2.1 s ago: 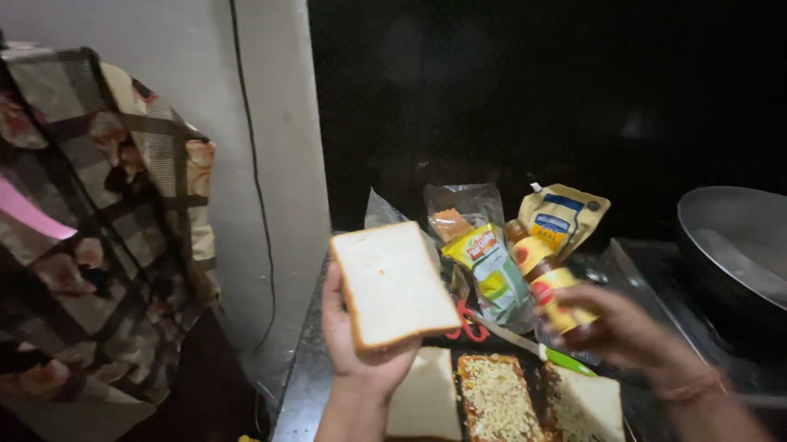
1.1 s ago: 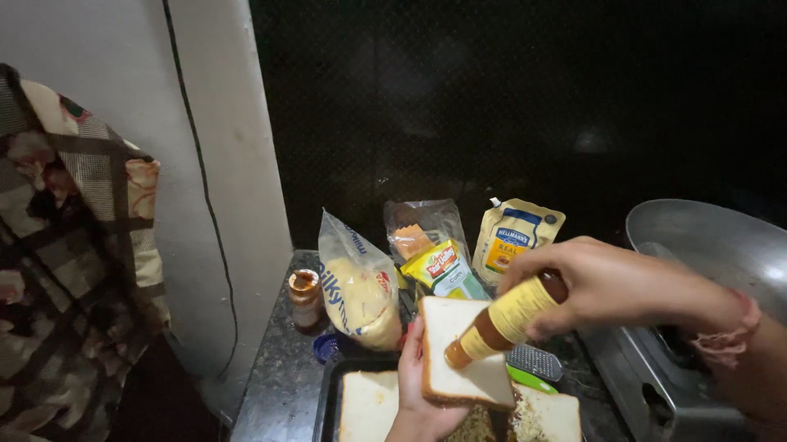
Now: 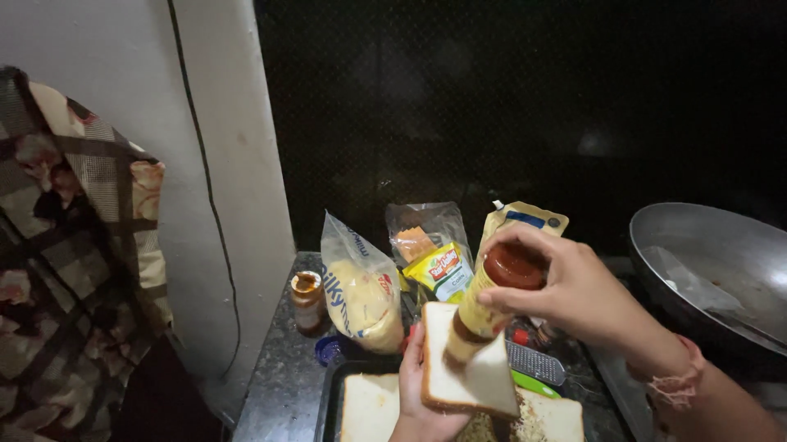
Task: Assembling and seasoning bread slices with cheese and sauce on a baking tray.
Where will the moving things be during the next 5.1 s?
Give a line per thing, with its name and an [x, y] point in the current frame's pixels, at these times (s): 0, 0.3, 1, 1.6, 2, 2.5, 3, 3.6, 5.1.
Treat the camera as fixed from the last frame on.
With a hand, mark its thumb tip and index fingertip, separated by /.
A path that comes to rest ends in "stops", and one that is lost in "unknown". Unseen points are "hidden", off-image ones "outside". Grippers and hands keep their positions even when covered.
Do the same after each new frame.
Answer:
square white bread slice: [470, 366] [471, 367] [466, 348] [466, 348] [467, 354] [474, 352] [471, 352] [490, 373] [481, 352]
ketchup bottle with yellow label: [487, 301] [481, 305] [523, 294] [509, 312] [504, 309] [513, 275] [518, 283] [510, 265] [485, 292]
left hand: [421, 325]/[464, 308] [420, 322]/[471, 306] [418, 319]/[463, 304] [421, 320]/[463, 302] [421, 327]/[461, 307] [426, 322]/[472, 307] [425, 322]/[469, 307] [447, 333]/[485, 319] [421, 312]/[466, 293]
right hand: [483, 289]/[494, 254] [481, 288]/[487, 255] [507, 288]/[520, 251] [498, 296]/[506, 254] [492, 267]/[503, 241] [508, 233]/[516, 215] [508, 249]/[519, 225] [502, 230]/[515, 209] [477, 247]/[486, 225]

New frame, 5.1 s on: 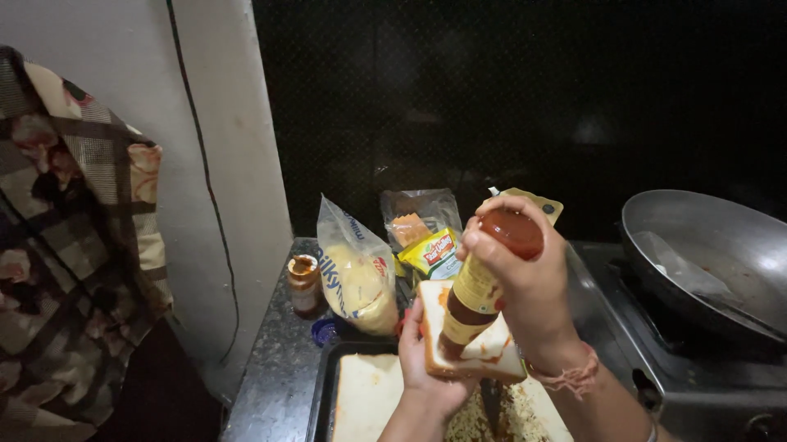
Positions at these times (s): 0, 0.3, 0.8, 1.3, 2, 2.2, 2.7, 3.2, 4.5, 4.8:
square white bread slice: [477, 341] [476, 338] [483, 345] [474, 345] [467, 337] [469, 340] [468, 348] [466, 354] stops
ketchup bottle with yellow label: [482, 280] [483, 264] [486, 263] [485, 290] [528, 267] [526, 277] [531, 281] [504, 278] [513, 301] [521, 302]
left hand: [418, 302]/[463, 283] [425, 301]/[478, 286] [428, 306]/[485, 297] [410, 306]/[464, 288] [413, 303]/[474, 292] [417, 307]/[471, 298] [419, 314]/[470, 304] [421, 320]/[468, 309] [421, 322]/[464, 310] [421, 325]/[463, 313]
right hand: [474, 234]/[483, 212] [481, 216]/[490, 198] [484, 216]/[496, 197] [480, 247]/[491, 223] [535, 226]/[555, 209] [525, 243]/[548, 216] [526, 246]/[543, 221] [498, 240]/[511, 218] [513, 265]/[522, 241] [525, 267]/[531, 245]

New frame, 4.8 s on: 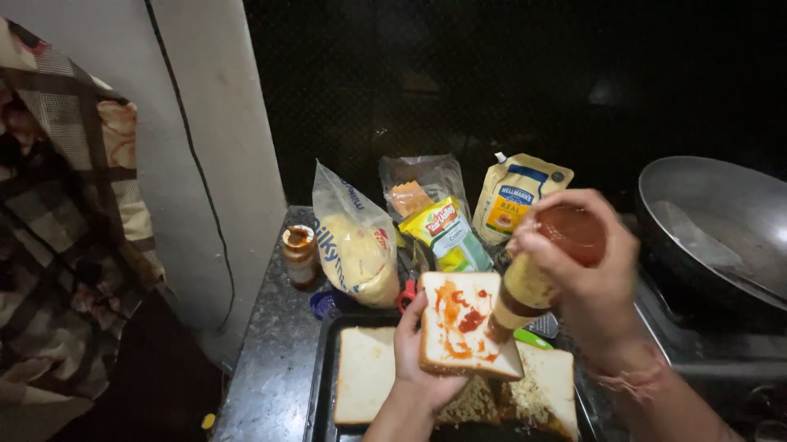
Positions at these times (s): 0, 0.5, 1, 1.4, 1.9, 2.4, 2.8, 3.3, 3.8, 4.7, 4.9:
square white bread slice: [467, 324] [478, 340] [492, 352] [499, 358] [485, 352] [469, 334] [471, 330] [491, 344] [503, 366] [515, 375] [502, 366]
ketchup bottle with yellow label: [535, 273] [547, 262] [541, 249] [530, 263] [508, 312] [520, 320] [578, 320] [571, 302] [581, 283] [551, 271] [583, 272]
left hand: [422, 295]/[466, 283] [431, 305]/[481, 297] [450, 305]/[507, 307] [455, 310]/[511, 308] [430, 305]/[495, 295] [427, 303]/[496, 295] [404, 303]/[475, 289] [413, 300]/[494, 300] [430, 308]/[519, 315] [435, 304]/[539, 331] [418, 298]/[514, 301]
right hand: [541, 235]/[548, 210] [550, 222]/[560, 197] [539, 216]/[550, 193] [527, 229]/[537, 205] [516, 282]/[522, 246] [527, 284]/[534, 248] [577, 290]/[583, 259] [575, 269]/[579, 237] [585, 247]/[599, 223] [557, 228]/[570, 206] [588, 229]/[605, 205]

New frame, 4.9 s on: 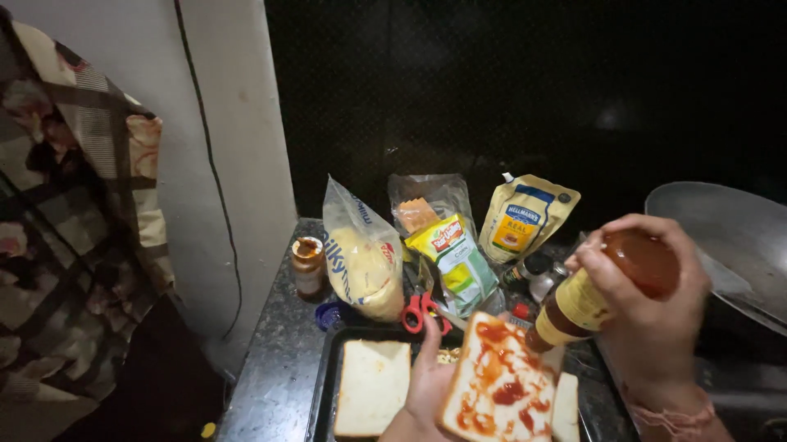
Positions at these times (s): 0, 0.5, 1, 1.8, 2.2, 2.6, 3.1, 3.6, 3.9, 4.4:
square white bread slice: [504, 383] [493, 379] [476, 364] [491, 322] [538, 325] [531, 325] stops
ketchup bottle with yellow label: [588, 295] [614, 299] [567, 326] [636, 401] [654, 408] [675, 412] [676, 413] [660, 404] [601, 371] [511, 291]
triangular white bread slice: [567, 400] [567, 400] [567, 400] [567, 400] [567, 400] [573, 412] [578, 378] [521, 346] [493, 343] [476, 354]
left hand: [424, 315]/[519, 322] [407, 313]/[490, 313] [415, 316]/[467, 325] [459, 273]/[454, 293] [493, 298]/[474, 288] [571, 408]/[553, 360] [575, 369]/[561, 342] [490, 322]/[505, 322] [454, 327]/[475, 310] [424, 316]/[471, 301]
right hand: [592, 253]/[610, 231] [683, 255]/[675, 254] [615, 317]/[582, 311] [648, 373]/[608, 367] [659, 371]/[622, 368] [681, 373]/[644, 369] [676, 372]/[636, 370] [661, 363]/[618, 363] [619, 336]/[583, 340] [487, 278]/[513, 247]

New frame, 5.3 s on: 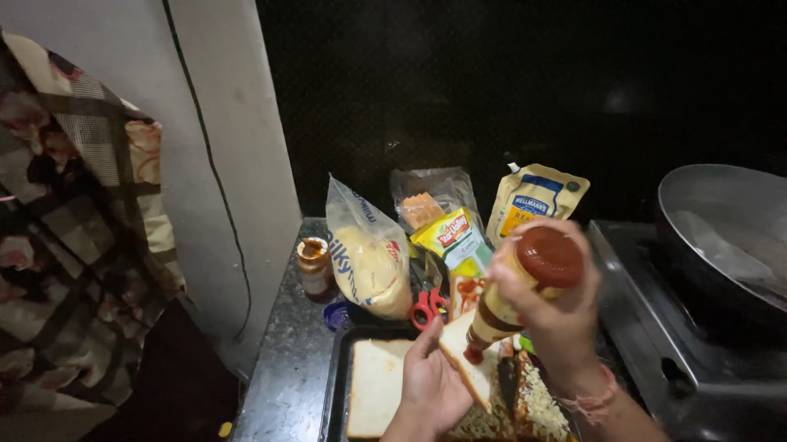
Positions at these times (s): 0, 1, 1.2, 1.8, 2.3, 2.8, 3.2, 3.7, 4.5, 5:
ketchup bottle with yellow label: [516, 292] [533, 326] [534, 332] [557, 373] [588, 353] [557, 304] [603, 294] [620, 283] [640, 285] [613, 295]
triangular white bread slice: [471, 359] [458, 332] [454, 323] [469, 341] [466, 348] [459, 331] [465, 318] [471, 290] [481, 302] [485, 304]
left hand: [438, 318]/[485, 308] [412, 312]/[462, 298] [406, 306]/[454, 292] [422, 319]/[469, 303] [421, 324]/[466, 305] [409, 314]/[448, 291] [417, 303]/[459, 287] [421, 276]/[465, 263] [421, 285]/[473, 272] [420, 289]/[476, 274]
right hand: [499, 274]/[523, 236] [600, 309]/[559, 302] [599, 316]/[560, 311] [578, 344]/[534, 347] [595, 330]/[568, 335] [598, 319]/[582, 315] [633, 312]/[595, 291] [651, 312]/[606, 290] [605, 303]/[624, 282] [585, 309]/[613, 294]

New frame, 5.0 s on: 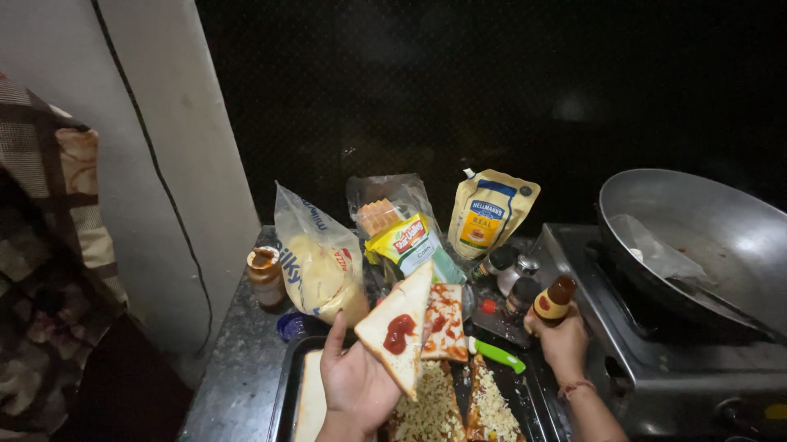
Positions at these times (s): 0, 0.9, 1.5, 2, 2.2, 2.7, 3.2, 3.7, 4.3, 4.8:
triangular white bread slice: [398, 330] [400, 333] [404, 354] [402, 359] [402, 360] [387, 337] [381, 338] [382, 331] [382, 331] [391, 333]
green-handled knife: [475, 345] [475, 345] [476, 339] [493, 330] [522, 331] [458, 364] [460, 333] [462, 330] [456, 346] [444, 335]
left hand: [338, 314]/[399, 295] [336, 317]/[390, 299] [347, 331]/[411, 319] [349, 337]/[410, 325] [349, 339]/[408, 326] [335, 322]/[392, 306] [334, 321]/[388, 304] [335, 318]/[388, 296] [330, 315]/[379, 293] [313, 314]/[399, 297]
right hand: [526, 319]/[552, 303] [527, 321]/[549, 317] [505, 355]/[507, 342] [534, 352]/[530, 338] [569, 352]/[565, 337] [513, 373]/[493, 352] [506, 355]/[492, 333] [515, 358]/[501, 340] [523, 359]/[500, 334] [509, 360]/[483, 335]

